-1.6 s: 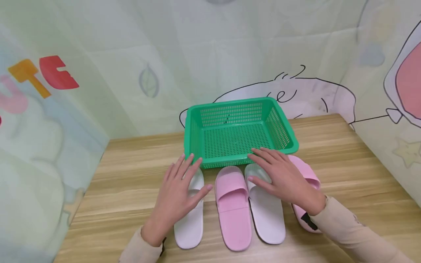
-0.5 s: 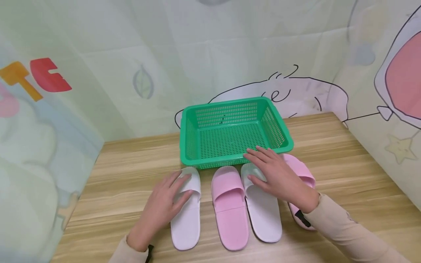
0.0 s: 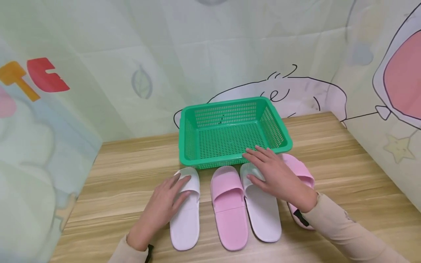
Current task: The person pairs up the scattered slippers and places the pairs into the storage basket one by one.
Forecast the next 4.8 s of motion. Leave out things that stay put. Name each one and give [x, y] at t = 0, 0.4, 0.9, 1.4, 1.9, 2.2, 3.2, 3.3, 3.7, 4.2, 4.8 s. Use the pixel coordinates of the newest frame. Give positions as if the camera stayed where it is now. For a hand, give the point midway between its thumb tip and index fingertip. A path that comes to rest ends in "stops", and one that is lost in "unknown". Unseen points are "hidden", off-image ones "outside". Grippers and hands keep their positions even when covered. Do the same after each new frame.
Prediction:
white slipper: [185, 209] [187, 210] [190, 213] [190, 213] [191, 213] [192, 214] [211, 224] stops
left hand: [183, 184] [182, 184] [182, 185] [175, 192] [175, 192] [175, 193] [189, 219] [190, 221] [189, 222] stops

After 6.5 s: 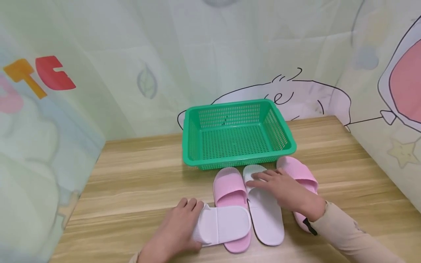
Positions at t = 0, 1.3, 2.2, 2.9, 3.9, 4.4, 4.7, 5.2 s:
white slipper: [215, 225] [215, 226] [215, 226] [215, 225] [221, 202] [222, 194] stops
left hand: [192, 225] [192, 225] [192, 225] [194, 222] [198, 198] [200, 189] stops

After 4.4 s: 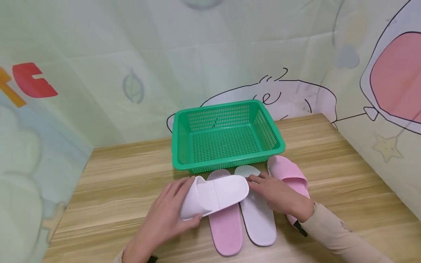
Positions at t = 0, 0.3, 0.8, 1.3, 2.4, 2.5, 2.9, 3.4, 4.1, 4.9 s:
white slipper: [257, 206] [257, 206] [257, 206] [262, 206] [262, 202] [262, 200] [257, 193] [254, 185] [252, 184] [246, 186]
left hand: [191, 193] [190, 193] [190, 194] [190, 194] [189, 194] [190, 194] [189, 193] [192, 195] [197, 197] [203, 196]
right hand: [248, 187] [247, 188] [248, 186] [253, 184] [258, 183] [257, 183] [256, 184] [257, 179] [255, 179] [248, 182]

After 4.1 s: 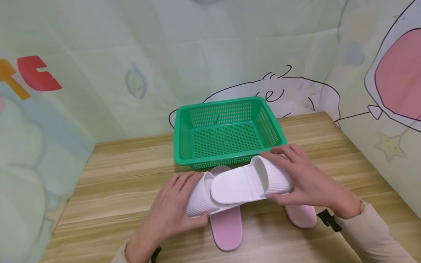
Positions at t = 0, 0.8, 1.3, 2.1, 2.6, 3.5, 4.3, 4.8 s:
white slipper: [216, 196] [219, 195] [223, 197] [225, 196] [223, 195] [224, 197] stops
white slipper: [253, 181] [247, 183] [245, 186] [244, 185] [243, 184] [239, 188] [236, 190] [236, 191]
left hand: [198, 193] [204, 192] [207, 194] [208, 192] stops
right hand: [256, 176] [249, 178] [246, 183] [246, 181] [244, 181] [239, 188] [236, 191] [237, 192]

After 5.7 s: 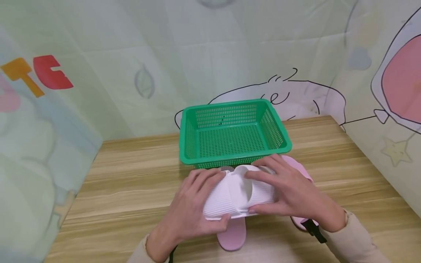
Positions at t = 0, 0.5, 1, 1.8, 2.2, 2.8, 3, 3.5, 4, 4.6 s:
white slipper: [232, 197] [232, 197] [234, 197] [239, 200] [242, 200] [243, 196] [243, 196] [244, 197] stops
white slipper: [239, 191] [242, 191] [247, 190] [253, 194] [255, 194] [256, 191] [256, 190] stops
left hand: [219, 193] [220, 192] [202, 174] [192, 170] [193, 172] [194, 171] [194, 171] [193, 171] [193, 171] [193, 165]
right hand: [239, 193] [242, 193] [248, 193] [255, 197] [256, 197] [258, 194] stops

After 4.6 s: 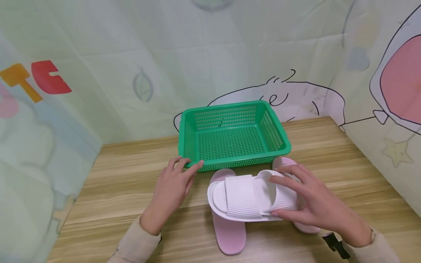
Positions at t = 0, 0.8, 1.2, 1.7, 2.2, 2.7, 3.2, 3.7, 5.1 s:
white slipper: [247, 199] [246, 200] [246, 200] [246, 192] [246, 182] [246, 172] [247, 174] [247, 174] [247, 159]
white slipper: [260, 194] [259, 194] [259, 194] [260, 187] [259, 176] [259, 166] [259, 168] [259, 170] [258, 154]
right hand: [261, 197] [261, 197] [260, 196] [262, 190] [263, 179] [262, 169] [262, 171] [261, 172] [259, 157]

